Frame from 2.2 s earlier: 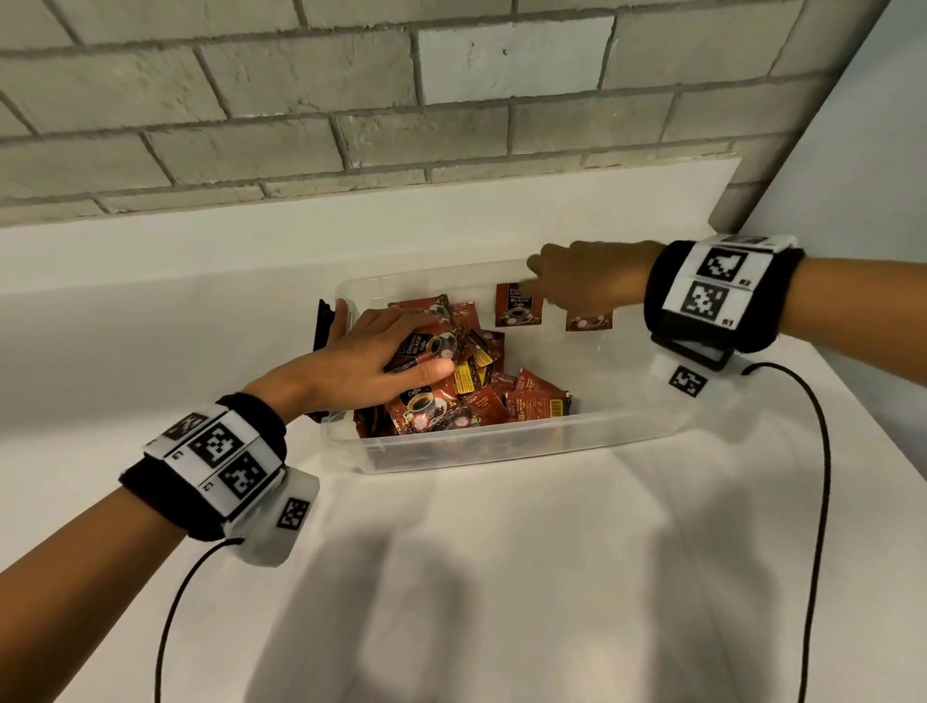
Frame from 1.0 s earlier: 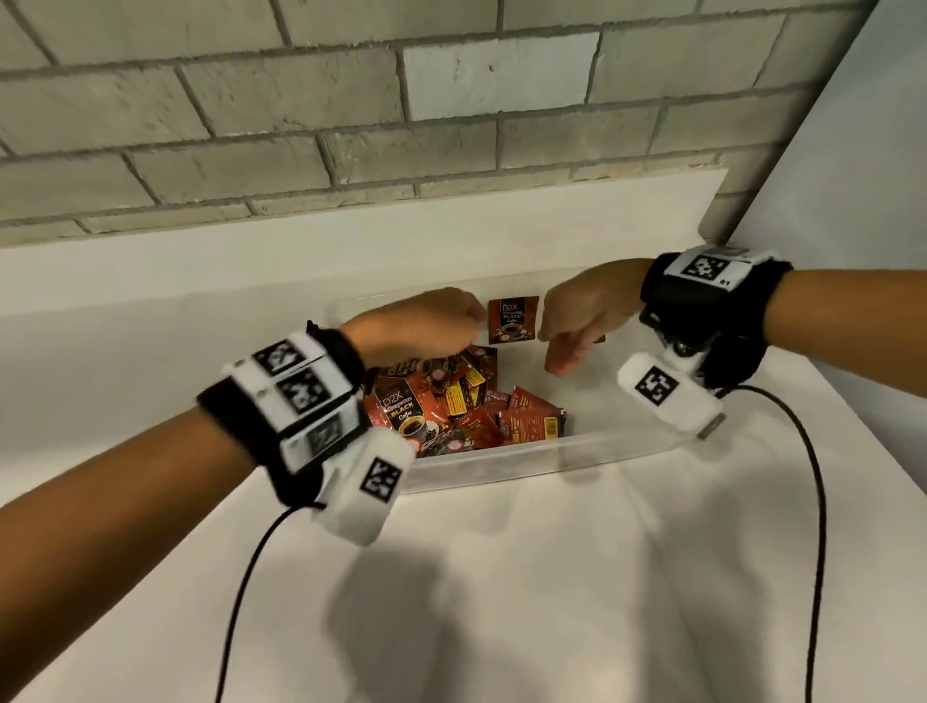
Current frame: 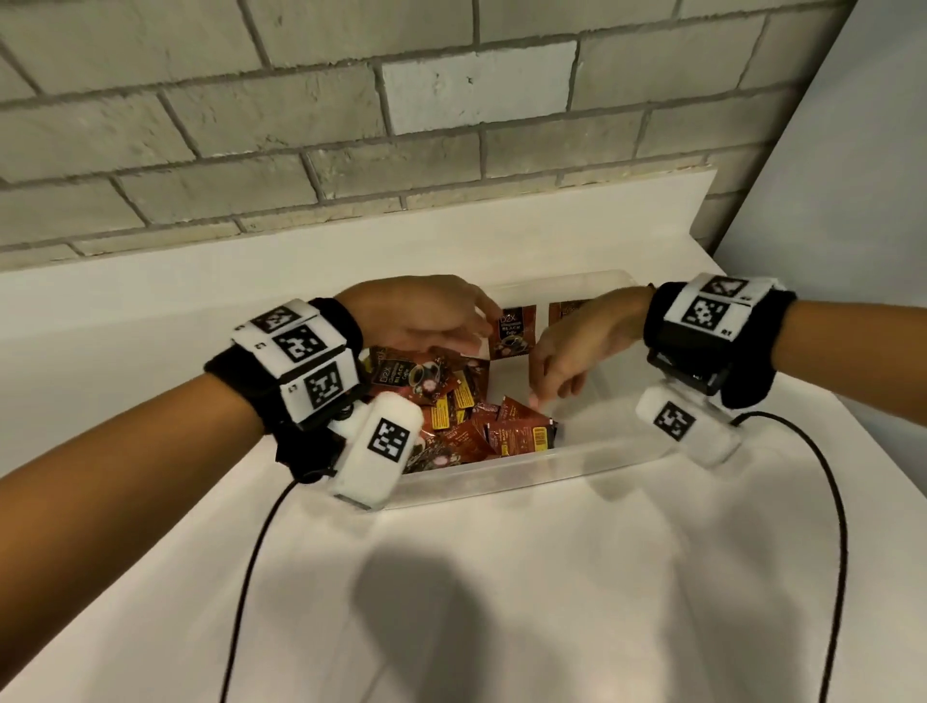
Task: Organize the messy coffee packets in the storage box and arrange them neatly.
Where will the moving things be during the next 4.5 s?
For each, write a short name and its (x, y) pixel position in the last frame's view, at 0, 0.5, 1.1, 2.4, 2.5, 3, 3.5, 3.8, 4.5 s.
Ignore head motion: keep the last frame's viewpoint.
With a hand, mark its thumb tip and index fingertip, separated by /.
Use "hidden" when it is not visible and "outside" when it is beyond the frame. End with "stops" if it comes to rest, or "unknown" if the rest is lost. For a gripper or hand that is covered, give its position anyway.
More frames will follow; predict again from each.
small stack of red coffee packets: hidden (487, 424) (472, 409) (441, 341) (454, 346) (466, 385) (489, 389) (510, 386) (534, 382)
left hand: (471, 338)/(496, 334) (467, 456)/(495, 396) (434, 446)/(440, 438) (471, 317)/(508, 301) (476, 334)/(506, 298) (429, 331)/(489, 336) (487, 382)/(478, 358) (488, 378)/(481, 371) (525, 415)/(543, 376)
right hand: (528, 403)/(538, 395) (498, 436)/(484, 427) (490, 432)/(472, 417) (483, 401)/(439, 326) (507, 313)/(482, 284) (539, 342)/(524, 321) (516, 380)/(523, 316) (555, 373)/(534, 350) (569, 358)/(536, 353)

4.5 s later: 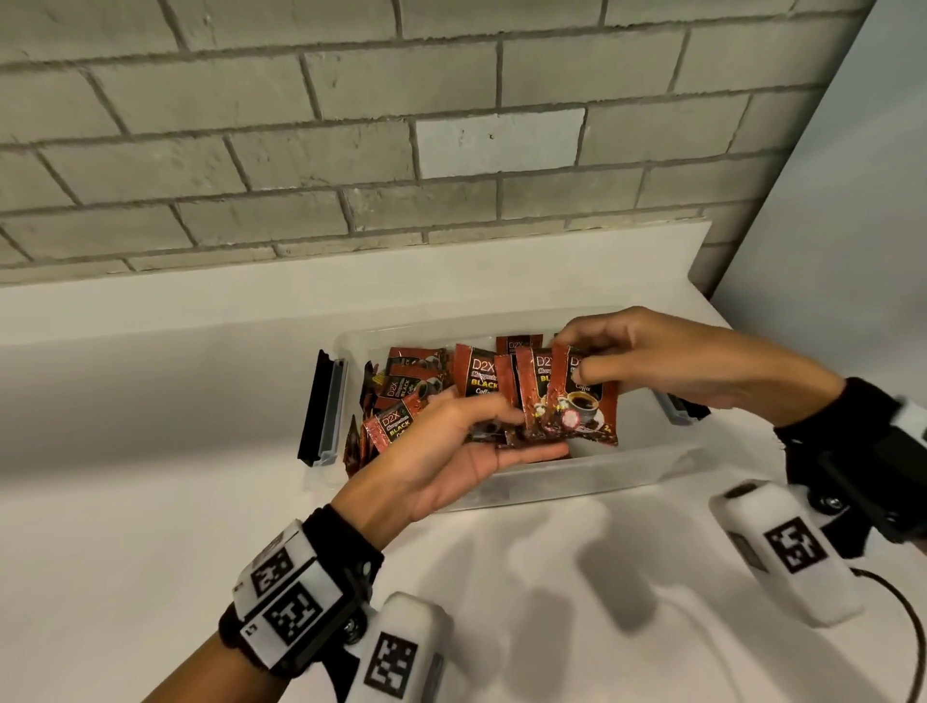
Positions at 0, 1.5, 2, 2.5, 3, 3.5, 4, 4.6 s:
small stack of red coffee packets: (539, 394) (572, 324) (583, 367) (583, 362) (583, 366) (584, 368) (580, 390) (580, 390)
single red coffee packet: (544, 441) (544, 441) (544, 441) (544, 441) (544, 441) (542, 439) (552, 439) (538, 363)
left hand: (529, 422)/(547, 391) (572, 349)/(581, 348) (565, 405)/(578, 400) (575, 402)/(592, 393) (568, 411)/(590, 400) (536, 406)/(567, 429) (516, 423)/(534, 434) (480, 372)/(524, 380)
right hand: (570, 375)/(541, 369) (570, 337)/(562, 315) (594, 375)/(571, 356) (596, 340)/(577, 329) (611, 335)/(578, 344) (608, 318)/(572, 332) (646, 336)/(616, 343) (544, 359)/(536, 353)

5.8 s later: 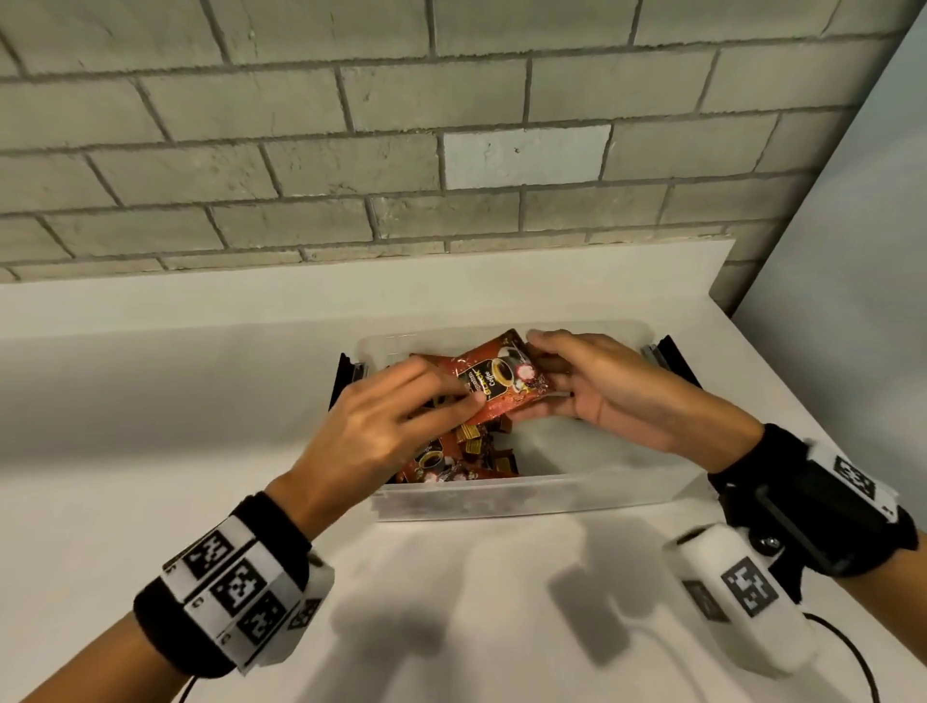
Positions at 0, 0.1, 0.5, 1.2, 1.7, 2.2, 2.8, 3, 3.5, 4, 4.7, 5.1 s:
thick bunch of red coffee packets: (500, 377) (492, 378) (504, 385) (513, 388) (497, 375) (505, 365) (560, 362) (563, 365) (520, 358) (500, 345) (542, 325) (545, 350)
red black-coffee packet: hidden hidden (466, 415) (429, 425) hidden hidden hidden hidden hidden hidden hidden hidden
a few red coffee packets: hidden hidden hidden hidden hidden hidden hidden (453, 407) (402, 349) (430, 332) (439, 342) (453, 368)
left hand: (462, 413)/(473, 388) (460, 419)/(472, 394) (443, 381)/(462, 373) (415, 422)/(416, 399) (454, 347)/(449, 336) (429, 364)/(436, 347) (459, 458)/(489, 389) (447, 418)/(479, 377) (399, 345)/(412, 303) (450, 355)/(432, 303) (443, 323)/(443, 317) (473, 338)/(471, 341)
right hand: (520, 342)/(497, 364) (513, 354)/(495, 371) (490, 362)/(482, 389) (507, 380)/(491, 365) (503, 378)/(486, 360) (503, 365)/(489, 351) (570, 358)/(555, 336) (573, 364)/(559, 341) (524, 351)/(503, 331) (503, 341)/(481, 332) (547, 326)/(526, 302) (539, 351)/(504, 320)

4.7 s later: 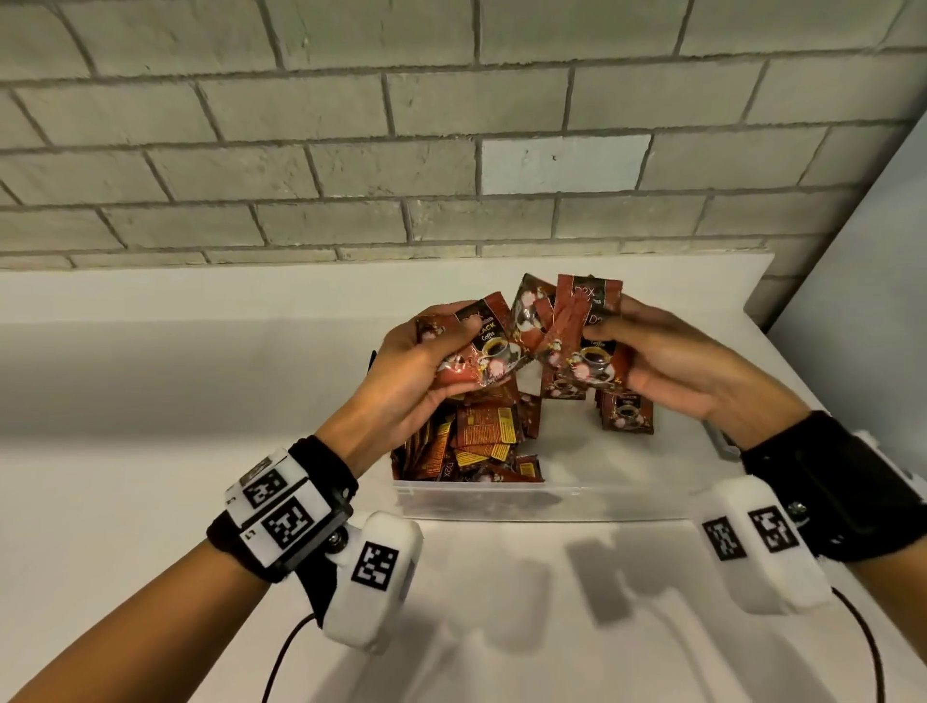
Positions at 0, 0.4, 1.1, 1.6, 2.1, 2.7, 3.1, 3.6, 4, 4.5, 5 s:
thick bunch of red coffee packets: (575, 332) (578, 357) (560, 378) (550, 372) (539, 351) (541, 369) (525, 368) (533, 367) (535, 352) (555, 353) (632, 348)
a few red coffee packets: (472, 344) (485, 370) hidden hidden hidden hidden hidden hidden hidden hidden hidden
left hand: (478, 325)/(477, 319) (507, 341)/(503, 344) (484, 341)/(492, 328) (573, 409)/(580, 376) (571, 386)/(587, 358) (574, 391)/(585, 370) (546, 375)/(561, 355) (556, 400)/(569, 346) (567, 433)/(595, 386) (585, 424)/(608, 382) (646, 399)/(663, 386)
right hand: (580, 333)/(559, 308) (571, 358)/(537, 325) (577, 387)/(547, 352) (560, 358)/(534, 312) (496, 373)/(503, 284) (547, 311)/(527, 314) (544, 325)/(541, 318) (569, 314)/(553, 322) (509, 339)/(510, 316) (524, 351)/(523, 333) (642, 369)/(609, 327)

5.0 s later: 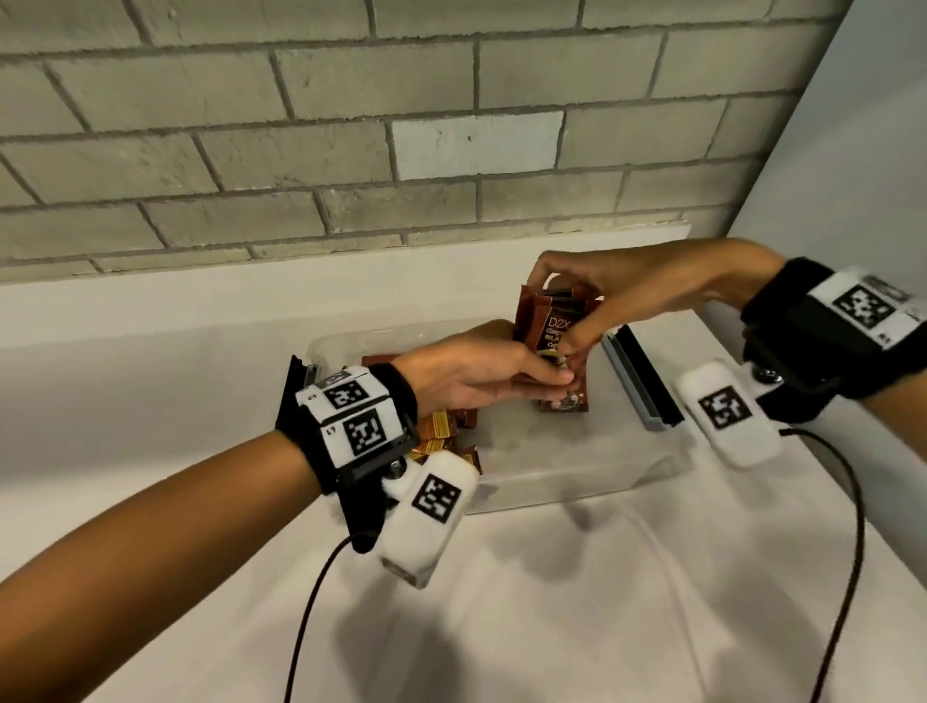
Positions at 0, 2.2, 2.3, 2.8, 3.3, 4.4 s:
thick bunch of red coffee packets: (552, 330) (579, 431) (579, 432) (574, 434) (575, 433) (536, 390)
left hand: (569, 381)/(585, 366) (547, 444)/(571, 437) (548, 439)/(573, 432) (547, 416)/(570, 410) (539, 454)/(556, 428) (389, 390)/(407, 360)
right hand: (562, 352)/(528, 311) (609, 380)/(576, 390) (617, 383)/(579, 396) (635, 421)/(589, 448) (629, 426)/(592, 450) (427, 377)/(453, 379)

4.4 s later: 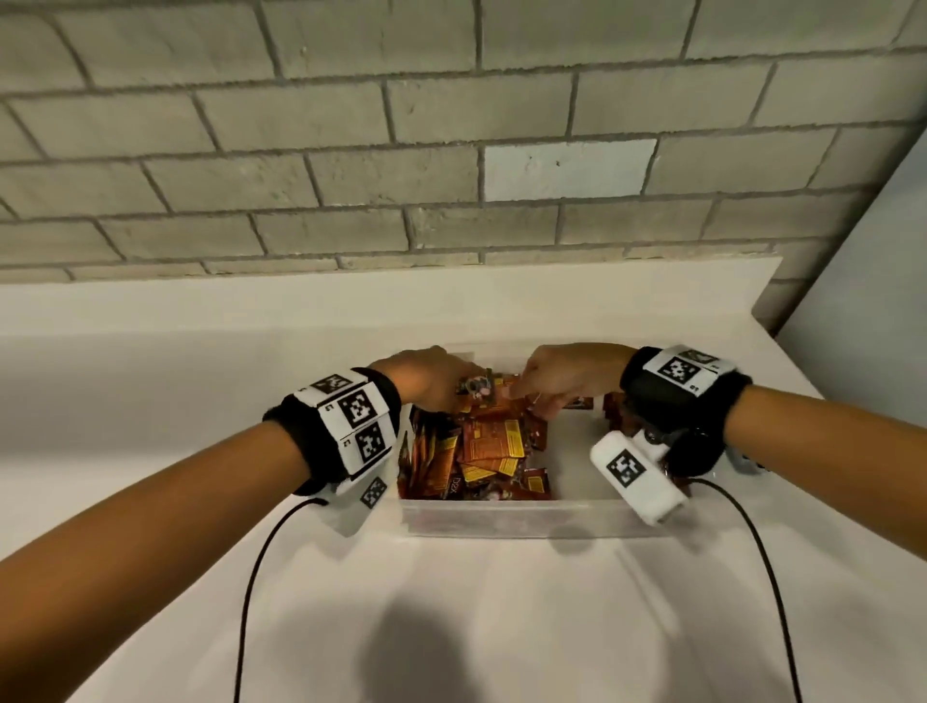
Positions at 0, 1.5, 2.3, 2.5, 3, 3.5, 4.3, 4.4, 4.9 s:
fanned bunch of red coffee packets: (488, 391) (487, 352) (513, 385) (515, 387) (523, 393) (529, 403) (533, 417) (530, 407) (548, 403)
left hand: (465, 405)/(482, 376) (387, 388)/(373, 359) (513, 391)/(513, 350) (530, 401)/(510, 351) (512, 387)/(493, 356) (539, 423)/(506, 366) (530, 400)/(530, 393) (523, 400)/(515, 385) (540, 411)/(541, 395)
right hand: (503, 395)/(529, 399) (503, 337)/(502, 330) (561, 445)/(527, 427) (591, 404)/(595, 376) (572, 465)/(576, 439) (582, 398)/(583, 404) (570, 454)/(558, 425) (580, 439)/(573, 405) (589, 403)/(574, 361)

